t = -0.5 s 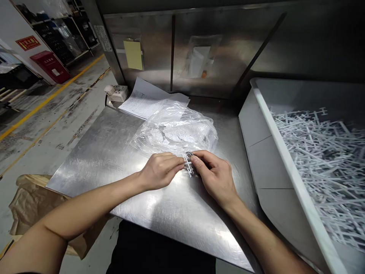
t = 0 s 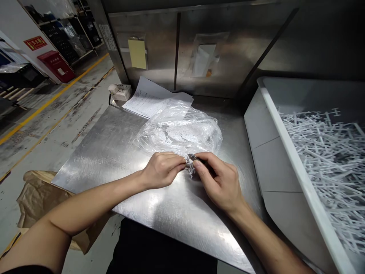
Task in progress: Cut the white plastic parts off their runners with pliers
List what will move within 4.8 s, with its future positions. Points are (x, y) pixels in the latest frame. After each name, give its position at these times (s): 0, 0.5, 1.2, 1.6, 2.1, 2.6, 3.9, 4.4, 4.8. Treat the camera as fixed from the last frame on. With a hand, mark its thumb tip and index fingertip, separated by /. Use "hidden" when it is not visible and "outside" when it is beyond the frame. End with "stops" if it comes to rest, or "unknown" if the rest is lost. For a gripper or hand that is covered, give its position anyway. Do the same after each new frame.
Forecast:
white plastic runner with parts: (189, 166) (189, 167) (192, 169) (186, 160) (183, 155) (184, 156) (183, 158) stops
small cutting pliers: (195, 159) (193, 162) (193, 161) (199, 152) (196, 156) (195, 157) (192, 161) stops
left hand: (185, 164)/(186, 168) (183, 165)/(183, 169) (188, 166)/(184, 171) (182, 161)/(180, 166) (179, 154)/(178, 161) stops
right hand: (196, 161)/(193, 161) (193, 164)/(190, 163) (192, 159)/(193, 166) (200, 152)/(199, 158) (196, 157)/(194, 156) (196, 160)/(193, 159) (193, 162)/(191, 163) stops

